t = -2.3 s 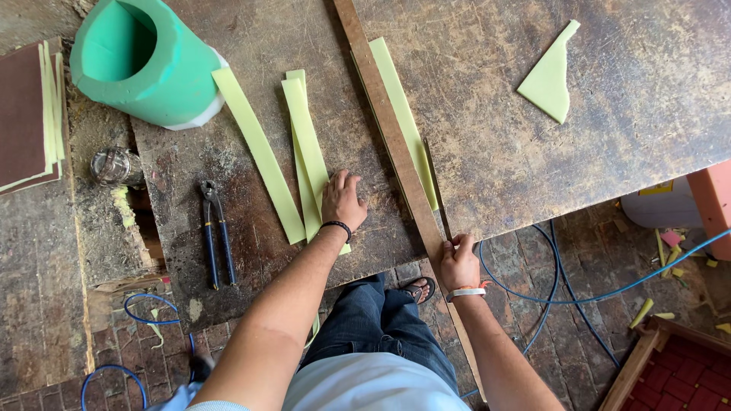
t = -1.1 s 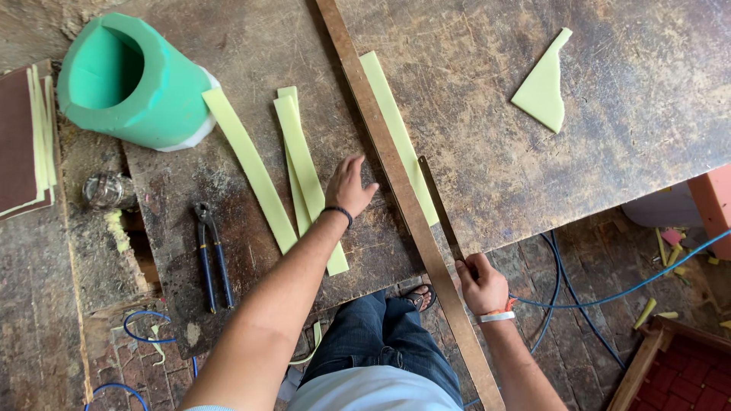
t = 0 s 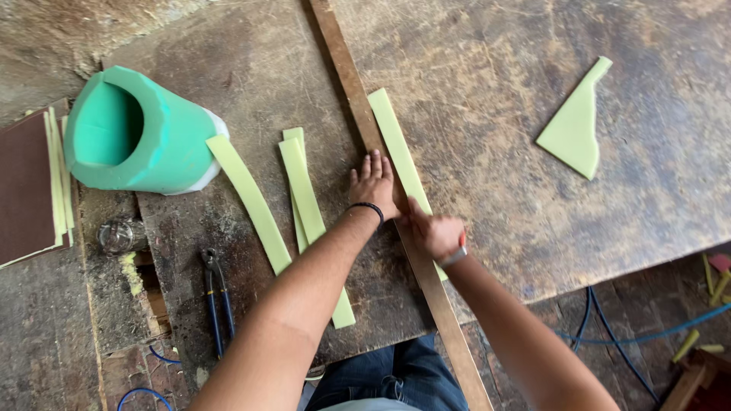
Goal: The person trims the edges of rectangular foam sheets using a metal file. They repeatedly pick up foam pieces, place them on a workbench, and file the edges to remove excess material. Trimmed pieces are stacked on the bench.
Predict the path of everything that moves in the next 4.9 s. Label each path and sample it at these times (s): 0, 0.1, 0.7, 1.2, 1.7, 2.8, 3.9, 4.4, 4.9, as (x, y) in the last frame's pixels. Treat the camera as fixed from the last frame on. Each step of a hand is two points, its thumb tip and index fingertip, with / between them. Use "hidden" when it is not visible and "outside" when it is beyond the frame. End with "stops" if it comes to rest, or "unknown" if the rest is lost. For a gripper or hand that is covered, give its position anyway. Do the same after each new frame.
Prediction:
long metal blade: (400, 188) (415, 227) (488, 355) (472, 266) (579, 267) (685, 88) (418, 160) (444, 208) (540, 326)
long wooden straightedge: (394, 200) (405, 221) (458, 343) (420, 288) (499, 215) outside hidden outside outside
wide yellow foam strip: (403, 166) (403, 166) (403, 166) (403, 166) (395, 179) (386, 229) (304, 215) hidden hidden
bunch of yellow foam strips: (308, 217) (308, 217) (308, 217) (308, 217) (308, 217) (308, 217) (311, 210) (329, 231) (492, 307)
triangular yellow foam offcut: (574, 128) (574, 128) (574, 128) (574, 128) (574, 128) (574, 128) (424, 203) (443, 237) hidden
left hand: (399, 214)/(384, 148) (405, 222)/(381, 155) (420, 232)/(399, 195) (397, 293)/(391, 269) (414, 215)/(384, 197) (391, 257)/(382, 246) (334, 247)/(268, 243) (347, 277)/(341, 263) outside/(542, 392)
right hand: (411, 219)/(410, 194) (429, 262)/(425, 239) outside/(507, 387) (478, 315)/(477, 317) (557, 329)/(553, 329) (661, 161)/(670, 138) (436, 219)/(447, 222) (456, 269)/(466, 271) (530, 390)/(533, 386)

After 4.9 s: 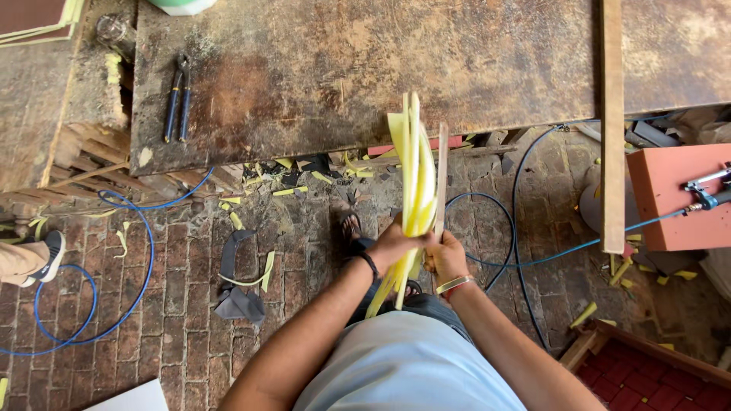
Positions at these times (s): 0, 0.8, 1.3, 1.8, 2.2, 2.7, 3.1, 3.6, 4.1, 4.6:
long metal blade: (441, 183) (355, 245) (294, 259) (322, 240) (345, 159) (325, 136) (298, 95) (292, 81) (292, 93) (343, 78)
bunch of yellow foam strips: (415, 194) (308, 253) (190, 329) (240, 277) stops
triangular yellow foam offcut: hidden hidden (175, 347) (216, 296) stops
green foam cylinder: (180, 6) (180, 6) (180, 6) (180, 6) (180, 6) (180, 6) (180, 6) (180, 6) outside (255, 11)
left hand: (431, 239)/(430, 227) (255, 299)/(260, 280) (189, 395)/(160, 371) (250, 315)/(244, 303) (269, 225)/(265, 215) (262, 181)/(261, 177) (234, 125)/(237, 123) (226, 97)/(230, 96) outside (217, 34)/(223, 25)
right hand: (424, 241)/(427, 236) (349, 284)/(357, 293) (297, 303)/(306, 309) (318, 286)/(325, 293) (340, 214)/(346, 215) (330, 184)/(334, 185) (305, 136)/(309, 138) (295, 124)/(296, 131) (292, 135)/(293, 138) (334, 133)/(334, 133)

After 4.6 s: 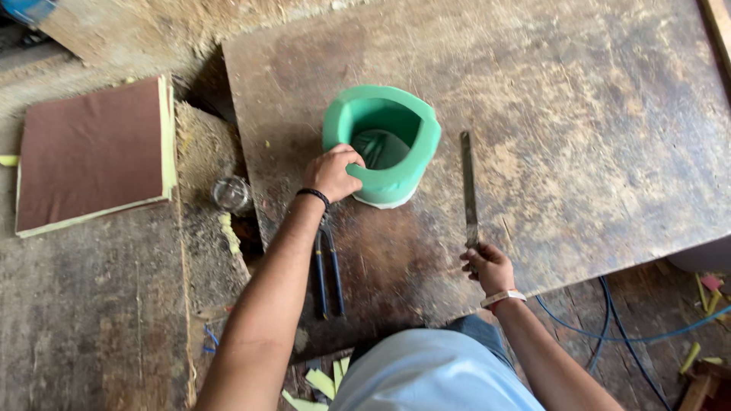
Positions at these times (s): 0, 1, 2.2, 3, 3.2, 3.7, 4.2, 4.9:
long metal blade: (469, 191) (494, 329) (446, 320) (460, 313) (453, 329) (471, 314) (468, 325) (474, 296)
green foam cylinder: (382, 144) (426, 246) (447, 237) (437, 233) (436, 232) (434, 234) (431, 235) (428, 242)
left hand: (354, 180)/(359, 170) (421, 306)/(420, 295) (456, 306)/(440, 285) (442, 300)/(432, 280) (442, 300)/(431, 281) (441, 302)/(431, 283) (440, 302)/(430, 283) (443, 308)/(428, 287)
right hand: (471, 251)/(468, 249) (546, 306)/(538, 303) (487, 314)/(465, 306) (495, 306)/(472, 302) (499, 304)/(496, 301) (505, 297)/(488, 300) (512, 297)/(511, 292) (514, 272)/(492, 269)

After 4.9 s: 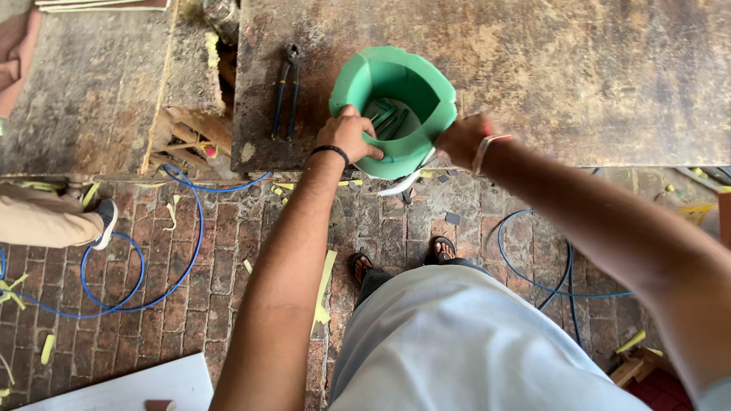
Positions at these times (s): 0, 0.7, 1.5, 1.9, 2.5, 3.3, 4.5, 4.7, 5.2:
long metal blade: (418, 168) (460, 145) (410, 158) (405, 150) (478, 125) (474, 72) (476, 61) (461, 48) (442, 48)
green foam cylinder: (392, 113) (360, 106) (351, 106) (349, 107) (349, 107) (348, 115) outside outside outside
white fabric scrap: (400, 185) (400, 185) (400, 185) (400, 185) (400, 185) (469, 105) (462, 77) (441, 62) (423, 59)
left hand: (381, 160)/(374, 139) (383, 149)/(360, 136) (373, 146)/(350, 136) (373, 145)/(348, 135) (377, 145)/(350, 141) (356, 171)/(337, 145) outside outside outside
right hand: (459, 149)/(442, 148) (461, 192)/(458, 182) (429, 198)/(426, 183) (427, 191)/(425, 172) (484, 184)/(482, 175) (462, 123)/(465, 126) (465, 111)/(464, 119) (447, 103)/(447, 107) (427, 99)/(429, 111)

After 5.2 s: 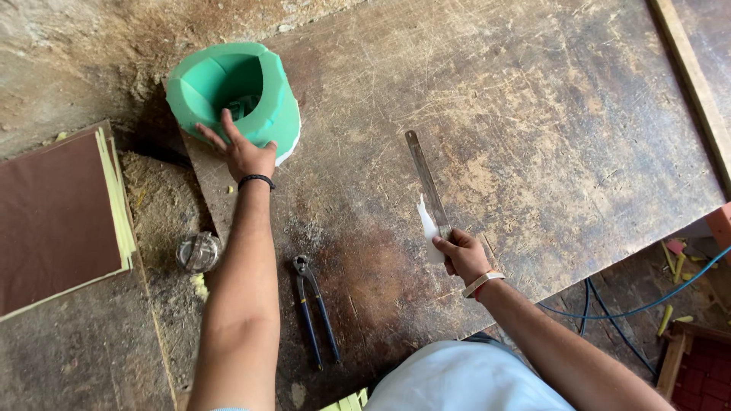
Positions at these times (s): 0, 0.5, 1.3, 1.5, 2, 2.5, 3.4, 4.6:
long metal blade: (427, 185) (380, 189) (370, 256) (359, 264) (290, 245) (294, 230) (431, 185) (547, 204)
white fabric scrap: (427, 219) (434, 268) outside outside hidden hidden hidden hidden
brown fabric-covered foam sheet: (55, 219) (55, 219) (55, 219) (55, 219) (55, 219) (21, 215) (165, 252) (461, 258)
left hand: (271, 142)/(226, 112) (401, 244)/(395, 235) (344, 365)/(348, 365) outside (220, 355)/(216, 352) (98, 236)/(118, 237) (248, 258)/(243, 274) (393, 325)/(407, 310)
right hand: (436, 238)/(442, 248) (409, 245)/(418, 245) (413, 291)/(414, 291) (401, 296)/(404, 295) (331, 280)/(333, 281) (321, 281)/(322, 281) (441, 249)/(431, 245) (552, 251)/(553, 248)

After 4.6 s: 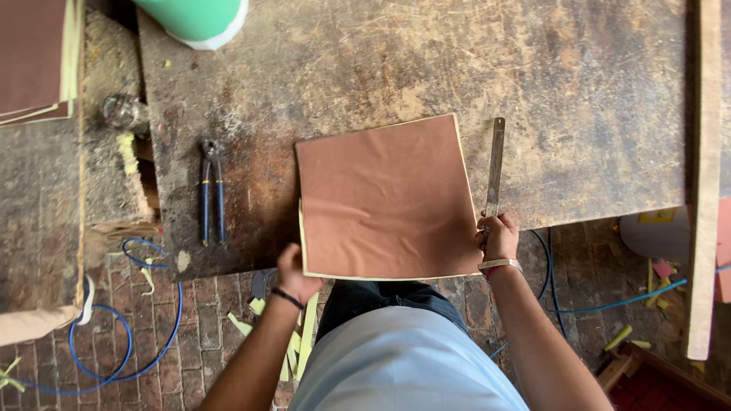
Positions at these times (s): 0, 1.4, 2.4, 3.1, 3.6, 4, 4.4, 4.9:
long metal blade: (495, 169) (418, 91) (421, 172) (503, 214) (558, 188) (516, 168) (519, 194) (520, 205)
brown fabric-covered foam sheet: (386, 200) (343, 159) (343, 148) (342, 148) (362, 144) (359, 107) (396, 157) (389, 172)
thin yellow foam trimming: hidden hidden (421, 136) (560, 170) (625, 179) stops
left hand: (298, 243)/(321, 236) (414, 116)/(409, 86) (418, 207)/(415, 171) (376, 180)/(368, 152) (297, 162)/(292, 169) (347, 179)/(349, 186) (427, 236)/(433, 209) (469, 158)/(472, 139)
right hand: (485, 219)/(486, 217) (425, 148)/(428, 126) (430, 232)/(434, 214) (485, 262)/(496, 241) (524, 240)/(538, 228) (490, 224)/(502, 209) (488, 245)/(503, 232) (488, 258)/(504, 245)

